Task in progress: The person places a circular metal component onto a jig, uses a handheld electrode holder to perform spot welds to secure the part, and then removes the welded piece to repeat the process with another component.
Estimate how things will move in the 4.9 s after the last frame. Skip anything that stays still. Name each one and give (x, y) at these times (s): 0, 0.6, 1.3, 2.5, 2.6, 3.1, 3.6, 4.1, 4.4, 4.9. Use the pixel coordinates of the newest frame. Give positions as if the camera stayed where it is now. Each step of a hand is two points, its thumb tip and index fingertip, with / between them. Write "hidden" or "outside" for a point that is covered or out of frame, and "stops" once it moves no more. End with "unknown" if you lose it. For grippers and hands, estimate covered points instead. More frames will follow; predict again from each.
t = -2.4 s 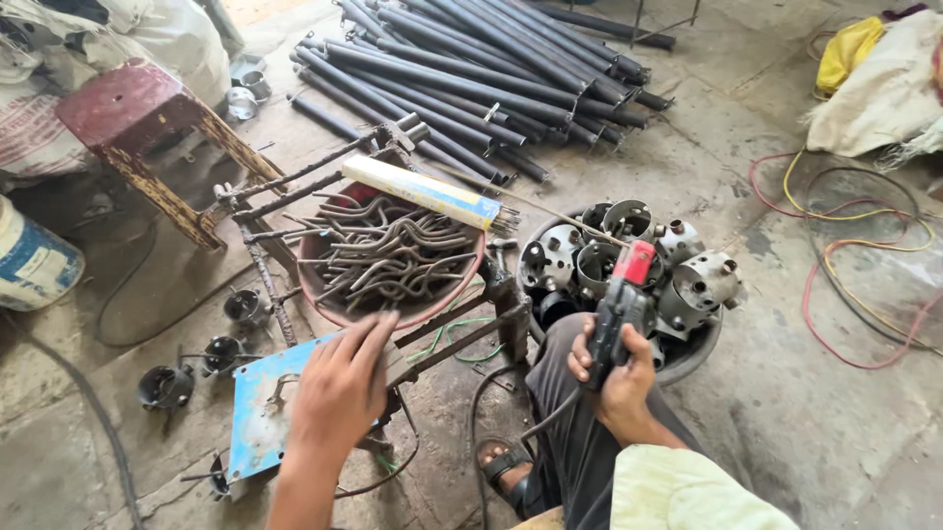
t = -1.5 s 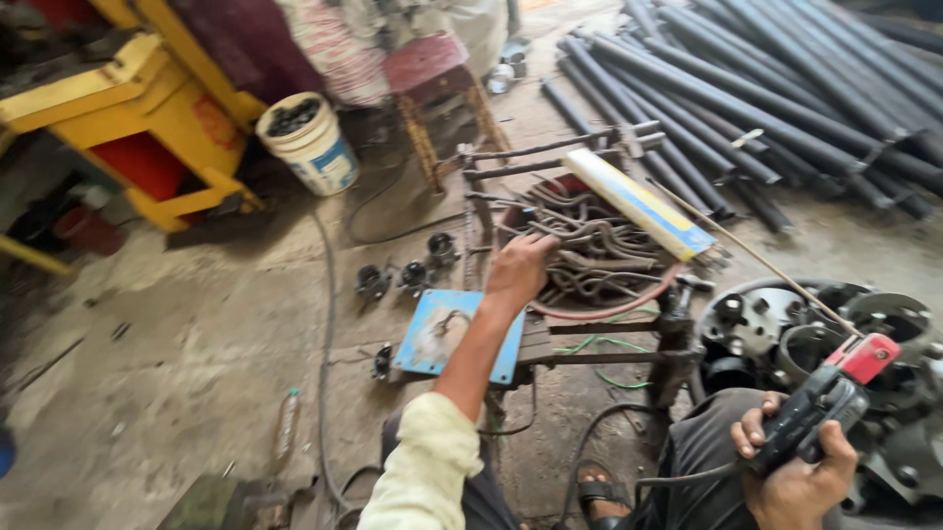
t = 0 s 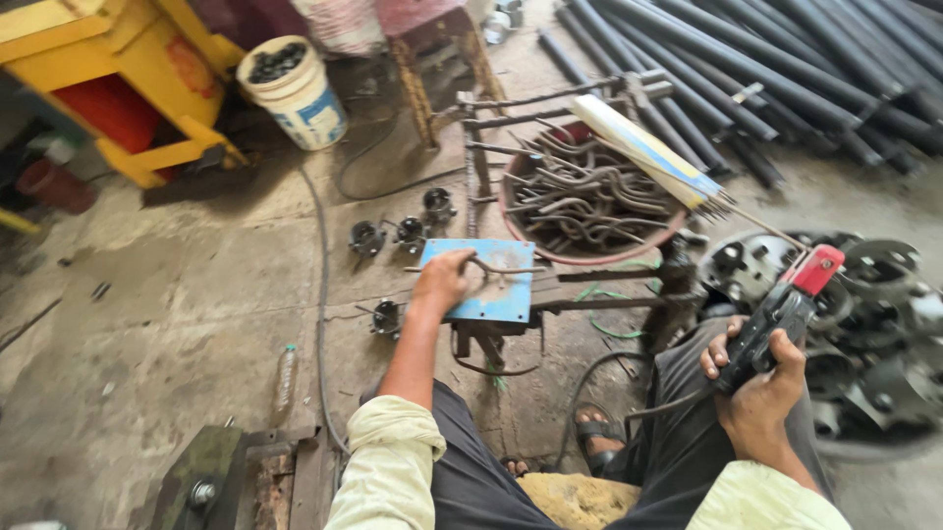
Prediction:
red and black electrode holder with electrode: (776, 321) (918, 417) (881, 414) (921, 408) (914, 400) (779, 349) (662, 330) (678, 319) (685, 318) (696, 317)
bent metal rod: (477, 262) (458, 273) (449, 265) (456, 268) (456, 268) (456, 268) (456, 268) (452, 267) (454, 265) (458, 261)
steel ring with threaded studs: hidden hidden (737, 271) (758, 301) (708, 286) (441, 253) (451, 253) (457, 265) stops
left hand: (460, 272)/(473, 248) (471, 291)/(473, 278) (507, 285)/(516, 277) (737, 284)/(739, 275) (671, 259)/(668, 248) (411, 240)/(417, 235) (416, 232)/(424, 242) (424, 244)/(426, 241) (425, 250)/(424, 254) (452, 260)/(436, 225)
right hand: (785, 336)/(748, 330) outside/(890, 411) (910, 428)/(864, 407) (942, 434)/(878, 400) (942, 429)/(875, 395) (794, 379)/(741, 365) (678, 353)/(637, 339) (692, 340)/(653, 337) (701, 341)/(663, 337) (704, 338)/(679, 330)

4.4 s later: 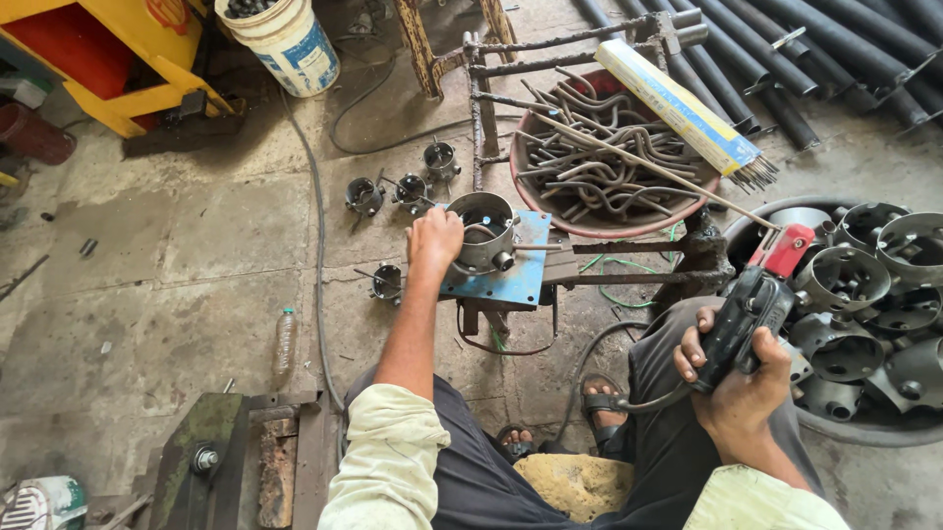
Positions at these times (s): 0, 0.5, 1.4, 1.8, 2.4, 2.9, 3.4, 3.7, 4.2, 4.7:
red and black electrode holder with electrode: (751, 306) (766, 306) (781, 311) (776, 309) (691, 410) (657, 394) (636, 393) stops
left hand: (448, 211)/(446, 214) (480, 225)/(462, 185) (478, 253)/(465, 181) (478, 253)/(464, 182) (488, 253)/(478, 191) (489, 251)/(477, 188) (491, 251)/(478, 188) (493, 250)/(480, 186) (491, 250)/(480, 186) (485, 243)/(477, 185)
right hand: (771, 334)/(721, 325) (775, 331)/(741, 318) (741, 351)/(796, 294) (735, 351)/(790, 293) (640, 446)/(723, 378) (615, 433)/(684, 360) (599, 431)/(665, 362) stops

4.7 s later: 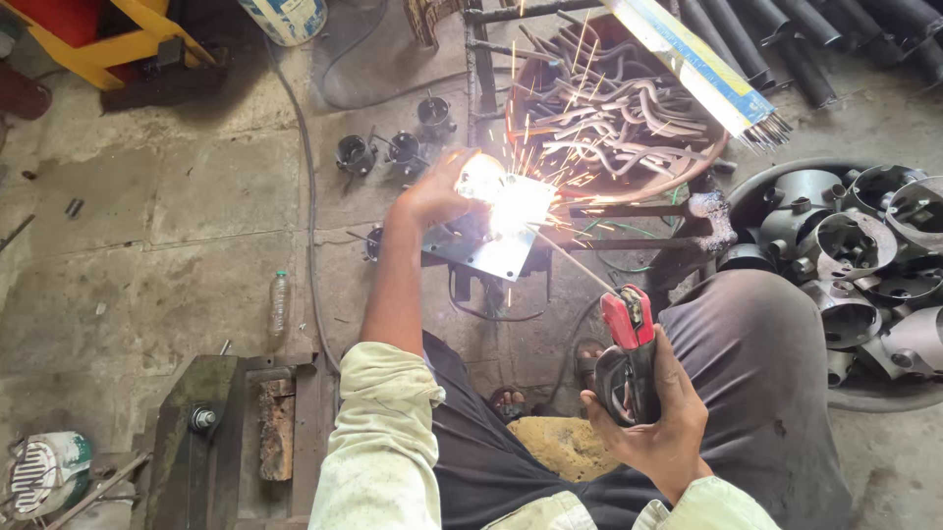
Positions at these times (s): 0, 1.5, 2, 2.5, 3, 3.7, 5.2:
red and black electrode holder with electrode: (629, 358) (634, 358) (638, 354) (637, 357) (634, 356) (635, 360) (650, 360)
left hand: (482, 209)/(474, 147) (486, 216)/(474, 150) (487, 211)/(473, 147) (485, 216)/(462, 133) stops
right hand: (591, 394)/(660, 327) (595, 389)/(663, 324) (598, 386)/(671, 325) (596, 389)/(663, 324) (593, 389)/(661, 325) (595, 391)/(664, 328) (600, 387)/(679, 333)

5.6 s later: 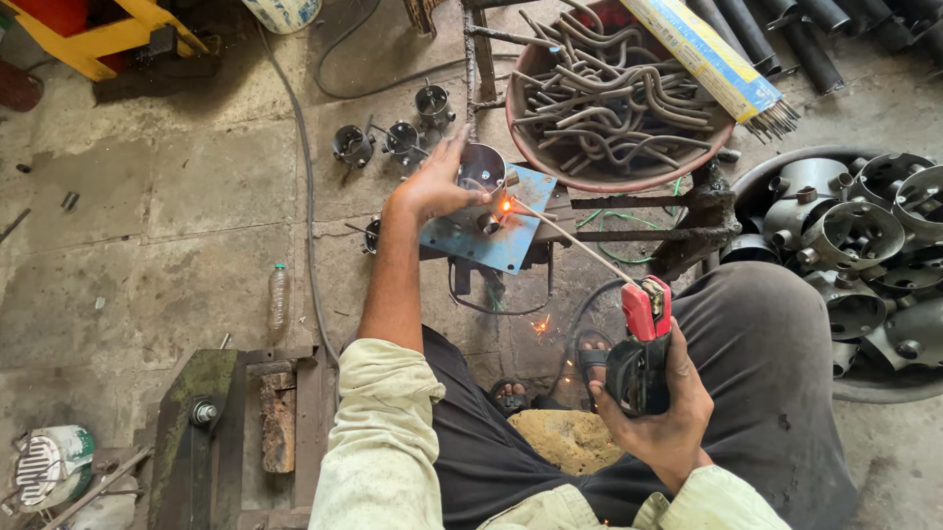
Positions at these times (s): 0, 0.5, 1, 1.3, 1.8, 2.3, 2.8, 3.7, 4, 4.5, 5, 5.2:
red and black electrode holder with electrode: (644, 349) (660, 338) (683, 330) (682, 337) (659, 354) (653, 352) (643, 350) (644, 349) (640, 347) (639, 344) (649, 342) (650, 341)
left hand: (487, 205)/(463, 122) (490, 200)/(454, 122) (487, 197)/(462, 125) (488, 208)/(461, 139) (501, 193)/(450, 142) (487, 216)/(450, 142) (467, 223)/(463, 145) stops
right hand: (599, 378)/(669, 316) (613, 372)/(694, 312) (627, 362)/(714, 306) (627, 371)/(712, 316) (613, 385)/(687, 323) (609, 383)/(681, 318) (601, 387)/(673, 322) (602, 385)/(676, 322) (597, 381)/(672, 317) (596, 378)/(672, 315) (606, 374)/(686, 312) (605, 376)/(680, 314)

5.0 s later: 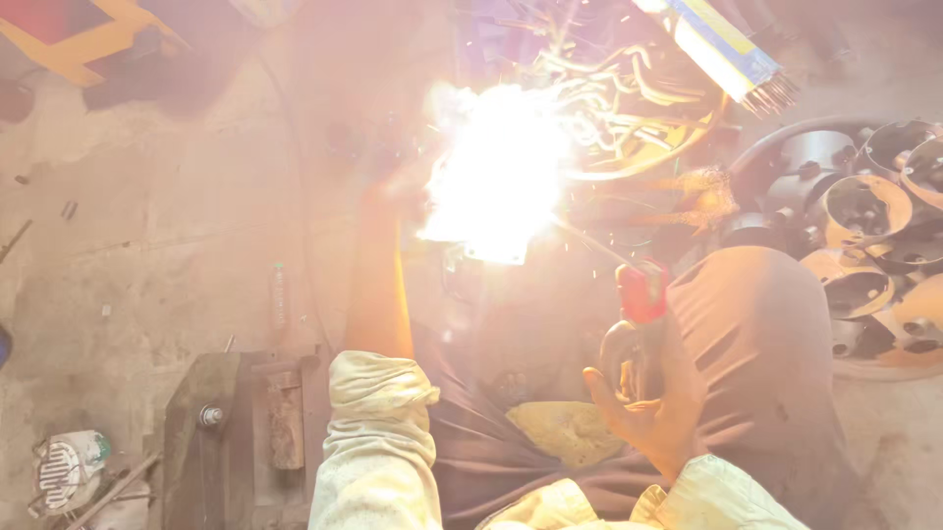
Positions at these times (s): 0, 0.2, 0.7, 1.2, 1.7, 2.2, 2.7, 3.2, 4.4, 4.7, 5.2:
red and black electrode holder with electrode: (637, 334) (638, 333) (628, 332) (626, 333) (653, 343) (631, 345) (625, 343) (627, 338) (645, 344) (626, 349) (605, 353)
left hand: (450, 212)/(445, 136) (453, 215)/(444, 138) (457, 216)/(447, 135) (462, 213)/(445, 139) (457, 214)/(446, 139) (459, 217)/(446, 141) (458, 217)/(445, 141) (466, 208)/(462, 147) (464, 200)/(430, 137) (451, 208)/(428, 139) (441, 178)/(401, 110)
right hand: (596, 368)/(672, 302) (595, 370)/(667, 304) (586, 370)/(652, 299) (584, 371)/(650, 303) (595, 373)/(674, 313) (582, 379)/(656, 327) (578, 378)/(648, 325) (580, 374)/(652, 318) (592, 376)/(670, 332) (579, 383)/(650, 331) (565, 390)/(626, 330)

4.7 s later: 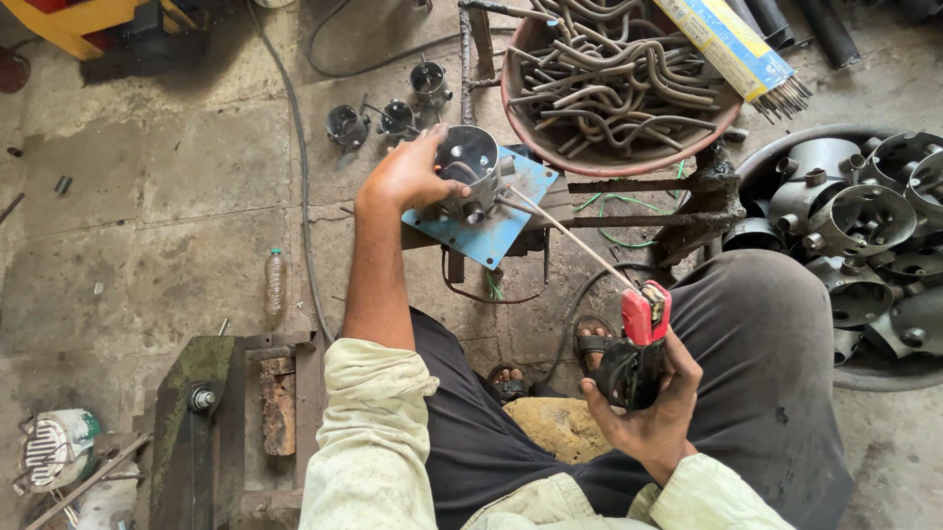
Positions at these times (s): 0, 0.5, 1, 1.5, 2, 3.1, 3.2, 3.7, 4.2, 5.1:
red and black electrode holder with electrode: (638, 347) (617, 351) (619, 349) (622, 349) (615, 342) (675, 322) (681, 323) (689, 325) (743, 327) (826, 310)
bent metal rod: (463, 168) (463, 166) (463, 166) (463, 166) (463, 166) (463, 166) (464, 166) (464, 165) (465, 189) (455, 150)
steel ring with threaded studs: (466, 169) (465, 169) (465, 169) (465, 169) (465, 169) (464, 161) (467, 166) (469, 166) (464, 173) (457, 144)
left hand: (464, 198)/(443, 126) (455, 167)/(418, 95) (436, 136)/(401, 75) (399, 100)/(345, 42) (396, 101)/(342, 46) (460, 149)/(446, 120) (473, 166)/(459, 132) (478, 177)/(447, 108) (488, 190)/(441, 118) (471, 168)/(437, 105)
right hand: (588, 380)/(665, 331) (574, 386)/(640, 328) (576, 382)/(646, 327) (579, 380)/(649, 326) (576, 377)/(641, 320) (613, 356)/(704, 317) (617, 356)/(710, 317) (623, 355)/(714, 319) (665, 343)/(768, 320) (752, 338)/(844, 315)

